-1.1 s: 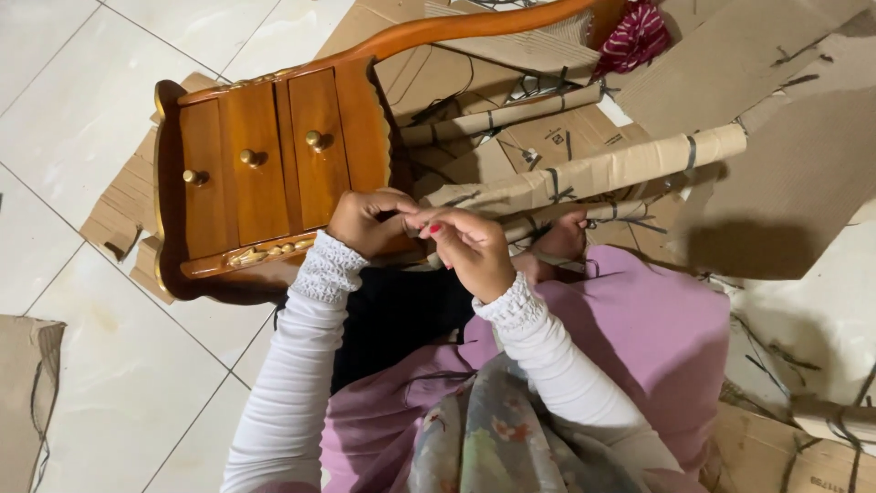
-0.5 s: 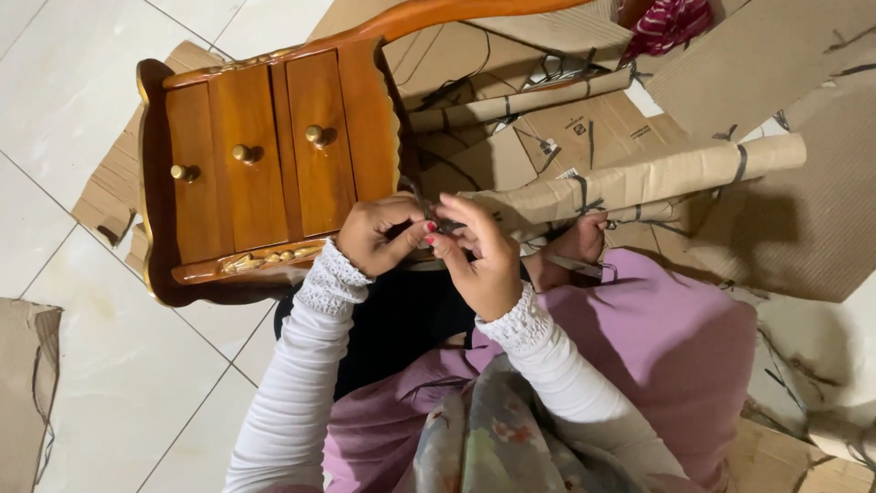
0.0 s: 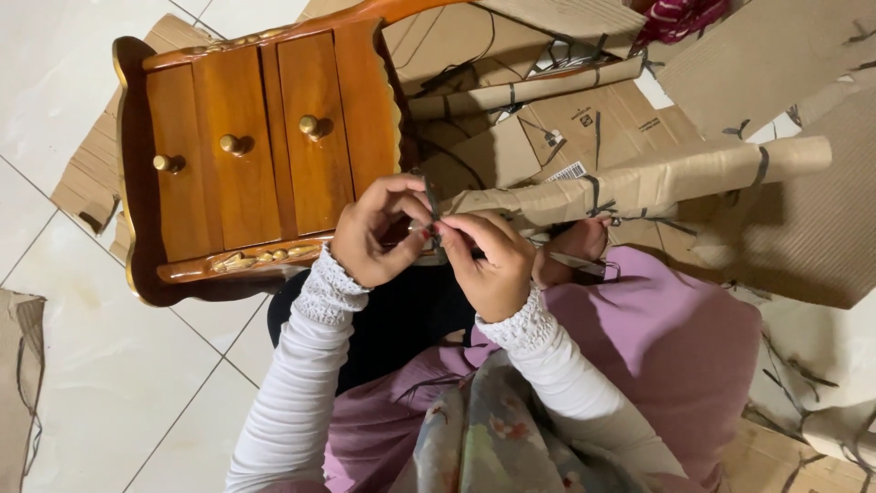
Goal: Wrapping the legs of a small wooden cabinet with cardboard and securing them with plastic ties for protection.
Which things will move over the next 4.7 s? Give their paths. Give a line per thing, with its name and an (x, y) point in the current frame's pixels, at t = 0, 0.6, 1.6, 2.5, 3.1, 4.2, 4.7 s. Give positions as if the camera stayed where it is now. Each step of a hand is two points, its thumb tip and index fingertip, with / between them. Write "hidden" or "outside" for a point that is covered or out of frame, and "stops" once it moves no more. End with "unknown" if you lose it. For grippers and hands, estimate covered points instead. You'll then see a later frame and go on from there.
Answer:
black plastic tie: (434, 219) (426, 225) (426, 234) (433, 234) (436, 235) (439, 244) (443, 241)
left hand: (428, 234)/(423, 186) (428, 236)/(411, 167) (427, 239)/(403, 183) (433, 236)/(426, 233) (427, 233)/(420, 235) (437, 258)/(431, 238) (432, 231)/(418, 227)
right hand: (440, 219)/(442, 217) (436, 241)/(428, 221) (441, 234)/(433, 231) (443, 231)/(439, 226) (437, 234)/(436, 229) (453, 247)/(457, 245) (454, 248)/(459, 245)

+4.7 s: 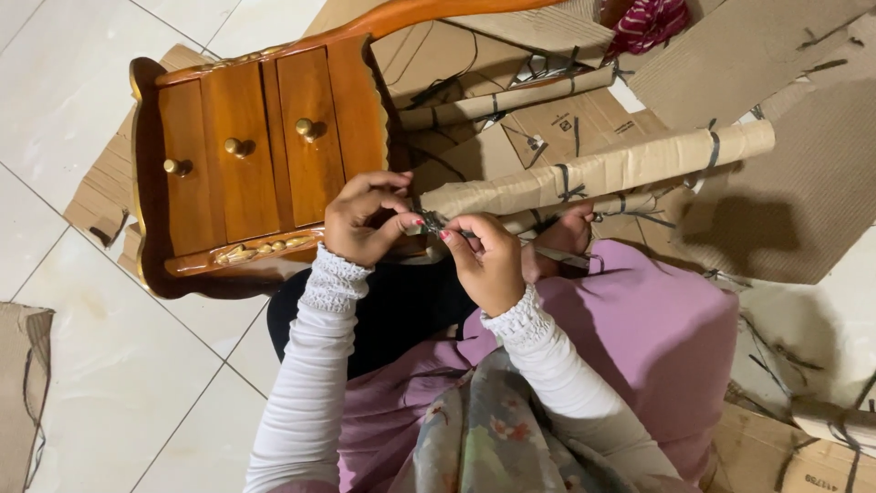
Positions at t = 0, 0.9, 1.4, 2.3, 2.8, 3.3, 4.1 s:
black-handled scissors: (567, 257) (567, 257) (562, 259) (555, 260) (578, 246) (615, 257) (601, 272)
left hand: (421, 213)/(407, 210) (421, 198)/(404, 197) (454, 290)/(437, 291) (494, 323)/(496, 319) (496, 319)/(500, 310) (560, 285)/(569, 271) (601, 197)/(612, 204)
right hand: (441, 229)/(446, 226) (444, 248)/(433, 249) (538, 284)/(525, 291) (576, 245)/(569, 261) (562, 248)/(585, 265) (619, 211)/(603, 237) (610, 239)/(623, 252)

